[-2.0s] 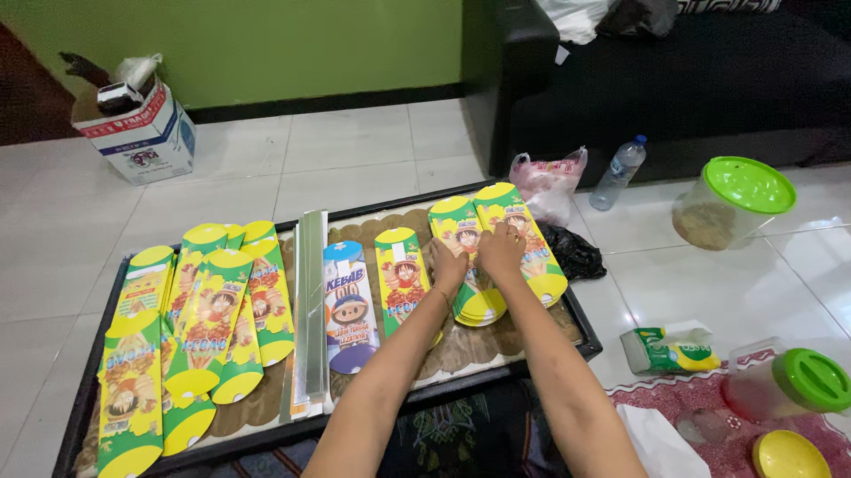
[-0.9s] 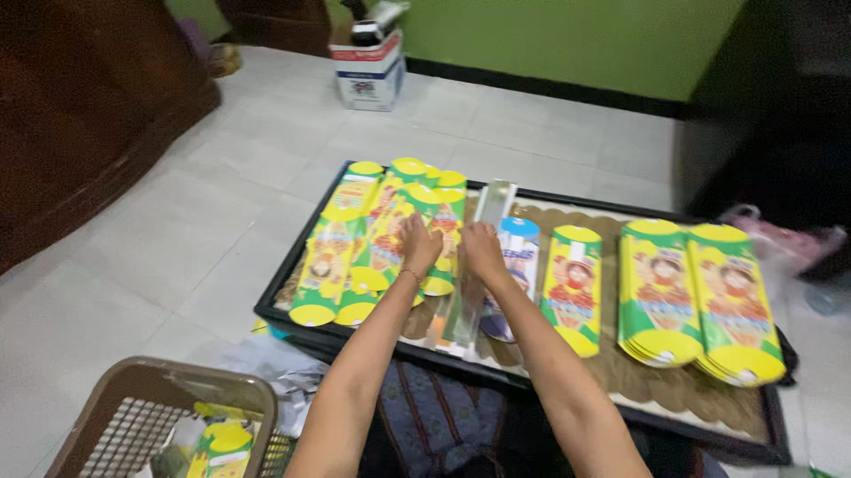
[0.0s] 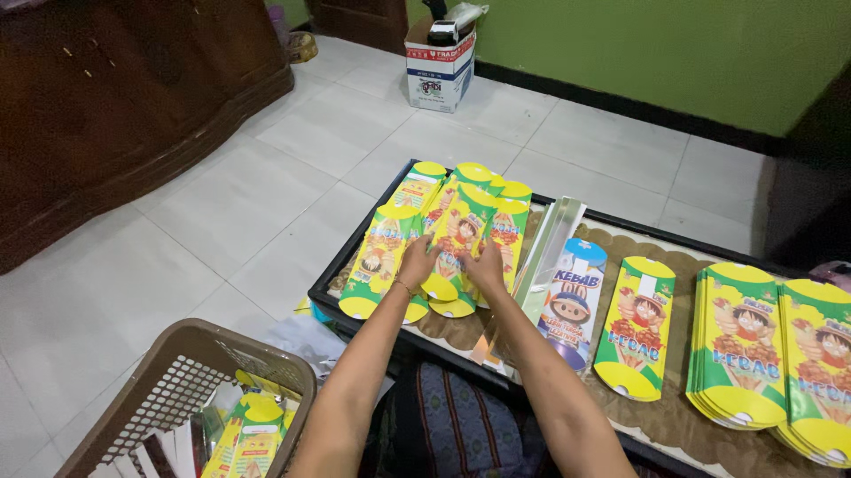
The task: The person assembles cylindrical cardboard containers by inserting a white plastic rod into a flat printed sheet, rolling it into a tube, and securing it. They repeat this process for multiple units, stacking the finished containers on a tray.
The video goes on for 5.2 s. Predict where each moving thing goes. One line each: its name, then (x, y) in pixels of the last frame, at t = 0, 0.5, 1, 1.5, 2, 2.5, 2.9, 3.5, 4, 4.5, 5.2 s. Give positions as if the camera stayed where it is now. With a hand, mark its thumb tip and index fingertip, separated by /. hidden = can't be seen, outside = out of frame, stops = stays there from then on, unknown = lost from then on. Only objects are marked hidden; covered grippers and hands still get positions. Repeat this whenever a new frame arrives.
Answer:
yellow-green printed kebab sleeve: (459, 240) (443, 200) (450, 192) (415, 226) (422, 235) (449, 187) (424, 192) (366, 217) (365, 213) (452, 206) (689, 259)
yellow-green printed kebab sleeve: (443, 202) (397, 224) (401, 225) (397, 244) (390, 250) (401, 218) (376, 200) (334, 230) (335, 224) (450, 213) (664, 260)
left hand: (443, 247)/(432, 237) (406, 243)/(393, 227) (415, 256)/(394, 224) (427, 238)/(418, 214) (416, 234)/(415, 221) (362, 207)/(404, 204) (396, 207)/(401, 198) (381, 206)/(371, 193) (386, 226)/(378, 206) (450, 210)/(446, 196) (608, 264)/(597, 239)
right hand: (458, 252)/(479, 236) (465, 213)/(470, 208) (473, 213)/(476, 203) (450, 230)/(448, 220) (452, 237)/(463, 235) (480, 200)/(481, 204) (451, 207)/(455, 212) (401, 224)/(395, 218) (401, 226)/(402, 197) (467, 221)/(480, 188) (634, 261)/(655, 234)

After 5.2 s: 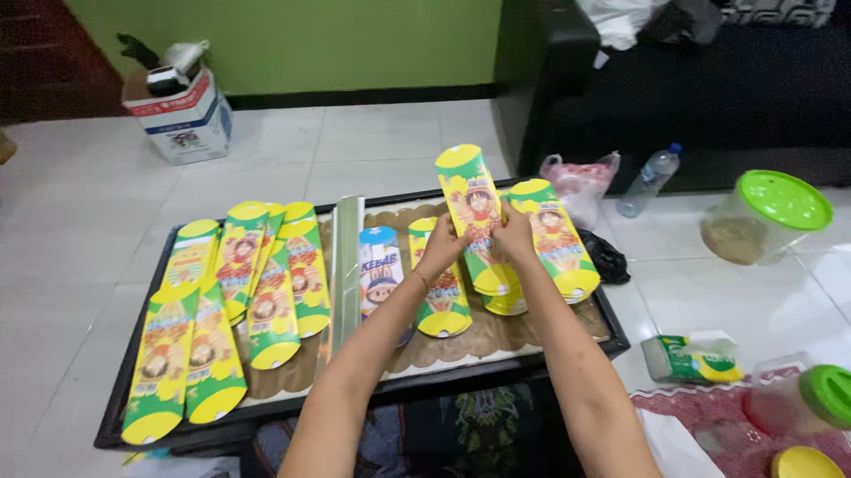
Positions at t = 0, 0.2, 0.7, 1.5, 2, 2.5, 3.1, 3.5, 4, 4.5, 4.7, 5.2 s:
yellow-green printed kebab sleeve: (476, 219) (506, 228) (530, 236) (529, 239) (532, 238) (510, 255) stops
yellow-green printed kebab sleeve: (476, 223) (498, 235) (518, 245) (516, 249) (519, 247) hidden hidden hidden hidden hidden hidden hidden
yellow-green printed kebab sleeve: (162, 362) (162, 362) (162, 362) (162, 362) (162, 362) (162, 362) (162, 362) (162, 362) (162, 362) (209, 285) (193, 289) (156, 317)
left hand: (473, 235)/(460, 215) (497, 247)/(491, 231) (514, 256)/(508, 239) (514, 257)/(504, 239) (520, 264)/(497, 244) (522, 260)/(512, 244) (482, 253)/(459, 228) (395, 262)/(372, 238) (279, 281)/(241, 265) (248, 304)/(208, 295) (224, 308)/(189, 292) (181, 306)/(171, 275)
right hand: (493, 226)/(503, 197) (517, 232)/(522, 222) (537, 244)/(541, 235) (525, 265)/(534, 253) (534, 249)/(542, 248) (533, 245)/(541, 244) (476, 243)/(489, 231) (391, 252)/(403, 236) (311, 282)/(315, 264) (271, 305)/(262, 281) (259, 308)/(246, 274) (217, 295)/(181, 268)

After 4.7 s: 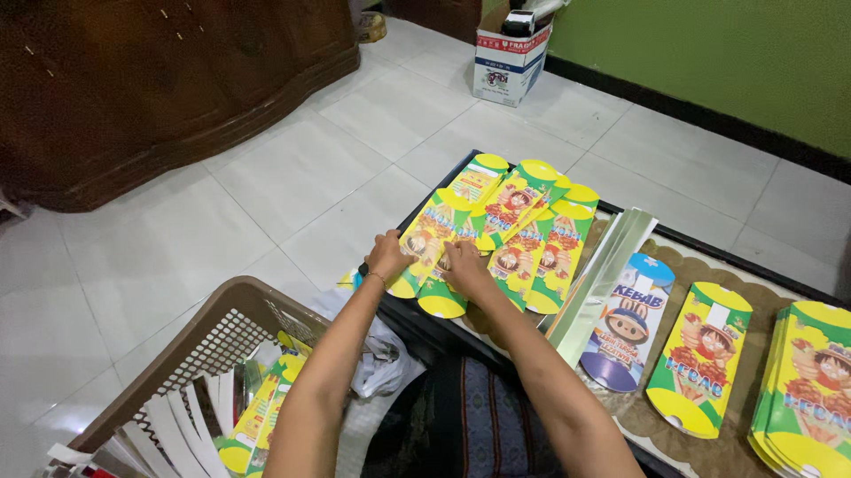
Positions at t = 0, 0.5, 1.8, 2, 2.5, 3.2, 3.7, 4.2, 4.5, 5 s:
yellow-green printed kebab sleeve: (424, 240) (407, 256) (448, 224) (458, 227) (468, 268) (471, 284) stops
left hand: (417, 260)/(397, 234) (400, 246)/(402, 218) (441, 222)/(443, 212) (444, 219)/(441, 211) (462, 261)/(450, 244) (461, 279)/(443, 251) (540, 308)/(542, 281) (546, 326)/(547, 290) (546, 325)/(549, 291) (545, 285)/(544, 266)
right hand: (444, 274)/(447, 242) (427, 250)/(421, 218) (425, 261)/(467, 208) (434, 260)/(475, 209) (469, 264)/(481, 248) (506, 269)/(524, 260) (546, 283)/(582, 273) (548, 281)/(580, 270) (557, 273)/(571, 275) (552, 265)/(560, 267)

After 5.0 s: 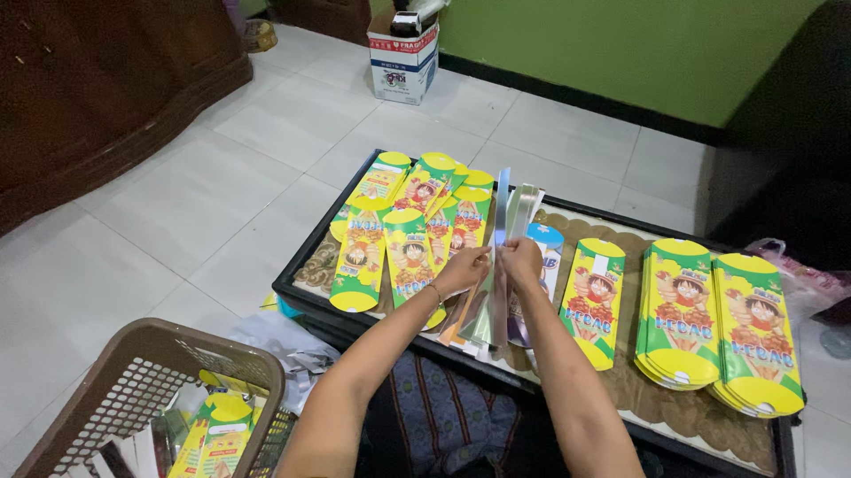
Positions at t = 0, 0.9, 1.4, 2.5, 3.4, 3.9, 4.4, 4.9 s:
long white and silver strip: (500, 246) (502, 245) (499, 234) (429, 206) (437, 216) (439, 220) (447, 227) (441, 236)
long white and silver strip: (499, 252) (500, 251) (497, 244) (406, 192) (435, 222) (437, 225) (444, 233) (439, 242)
left hand: (491, 266)/(490, 248) (483, 267)/(492, 260) (487, 275)/(493, 266) (399, 207)/(411, 210) (432, 235)/(444, 229) (441, 241)/(449, 227) (455, 230)/(464, 221) (451, 230)/(457, 238)
right hand: (497, 247)/(505, 248) (502, 247)/(512, 244) (502, 242)/(513, 245) (427, 223)/(427, 228) (456, 184)/(461, 159) (450, 189)/(458, 166) (448, 202)/(447, 184) (451, 200)/(450, 193)

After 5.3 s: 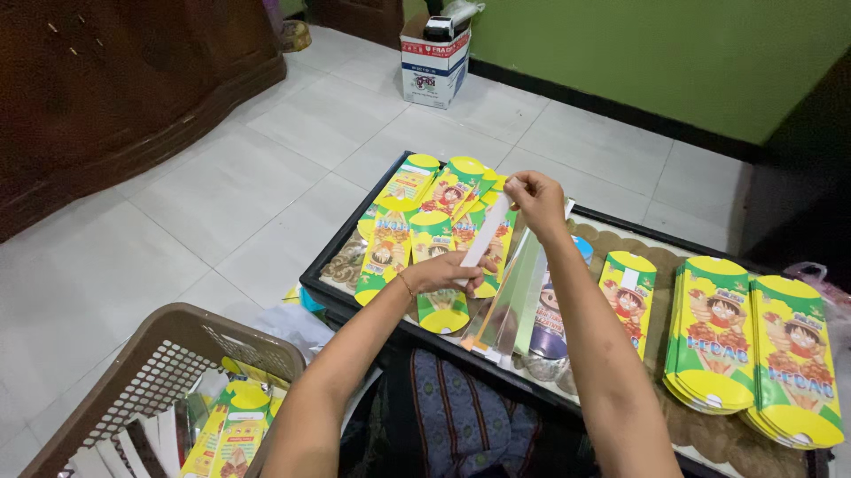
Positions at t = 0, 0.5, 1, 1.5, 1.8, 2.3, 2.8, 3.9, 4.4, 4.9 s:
long white and silver strip: (487, 235) (492, 234) (491, 234) (490, 218) (493, 216) (484, 222) (470, 198) (508, 245) (563, 246) (584, 205)
long white and silver strip: (485, 239) (490, 237) (489, 237) (488, 222) (489, 222) (465, 223) (417, 222) (480, 216) (416, 191) (458, 180)
left hand: (481, 270)/(495, 268) (475, 284)/(489, 282) (476, 281)/(484, 280) (487, 232)/(501, 232) (486, 236)/(497, 241) (463, 223)/(478, 227) (415, 209)/(430, 212) (438, 201)/(450, 200) (376, 192)/(389, 184) (429, 167)/(440, 156)
right hand: (509, 183)/(508, 183) (516, 186)/(516, 186) (516, 183)/(518, 183) (505, 192)/(513, 169) (504, 197)/(510, 173) (503, 196)/(503, 185) (454, 250)/(476, 194) (538, 277)/(535, 266) (589, 279)/(591, 266) (580, 249)/(590, 238)

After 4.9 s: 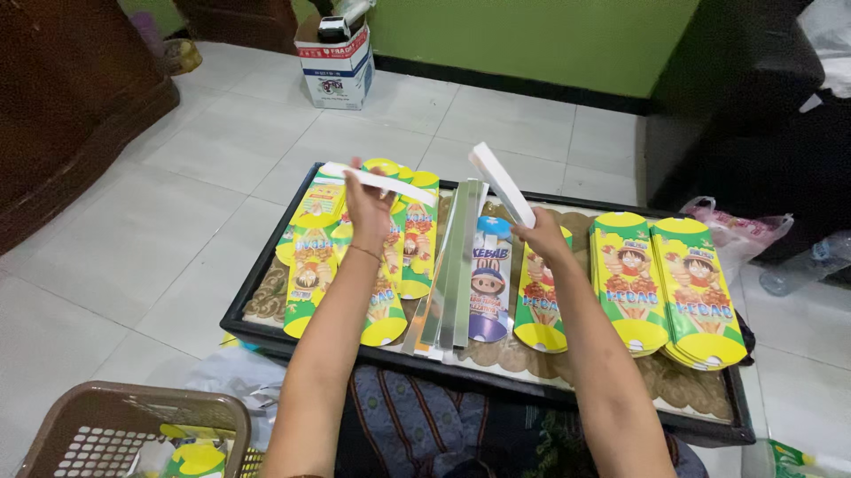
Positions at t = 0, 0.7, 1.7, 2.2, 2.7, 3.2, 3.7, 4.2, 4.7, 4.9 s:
yellow-green printed kebab sleeve: (376, 289) (376, 289) (376, 289) (376, 289) (376, 289) (374, 278) (378, 266) (374, 221) (369, 217) (367, 219)
long white and silver strip: (503, 185) (460, 196) (389, 220) (388, 219) (394, 229) (397, 243) (401, 241) (392, 218) (386, 216) (384, 217)
long white and silver strip: (379, 182) (450, 237) hidden hidden hidden hidden hidden hidden hidden hidden
left hand: (346, 174)/(356, 160) (455, 246)/(422, 211) (375, 211)/(355, 199) (371, 206)/(369, 208) (386, 223)/(391, 233) (385, 271)/(340, 246) (371, 240)/(355, 233) (373, 203)/(367, 186) stops
right hand: (508, 226)/(515, 214) (469, 236)/(474, 238) (426, 248)/(427, 247) (423, 248)/(429, 248) (411, 248)/(407, 226) (401, 258)/(405, 245) (408, 259)/(409, 238) (399, 236)/(397, 219) (396, 233)/(387, 214) (398, 231)/(390, 215)

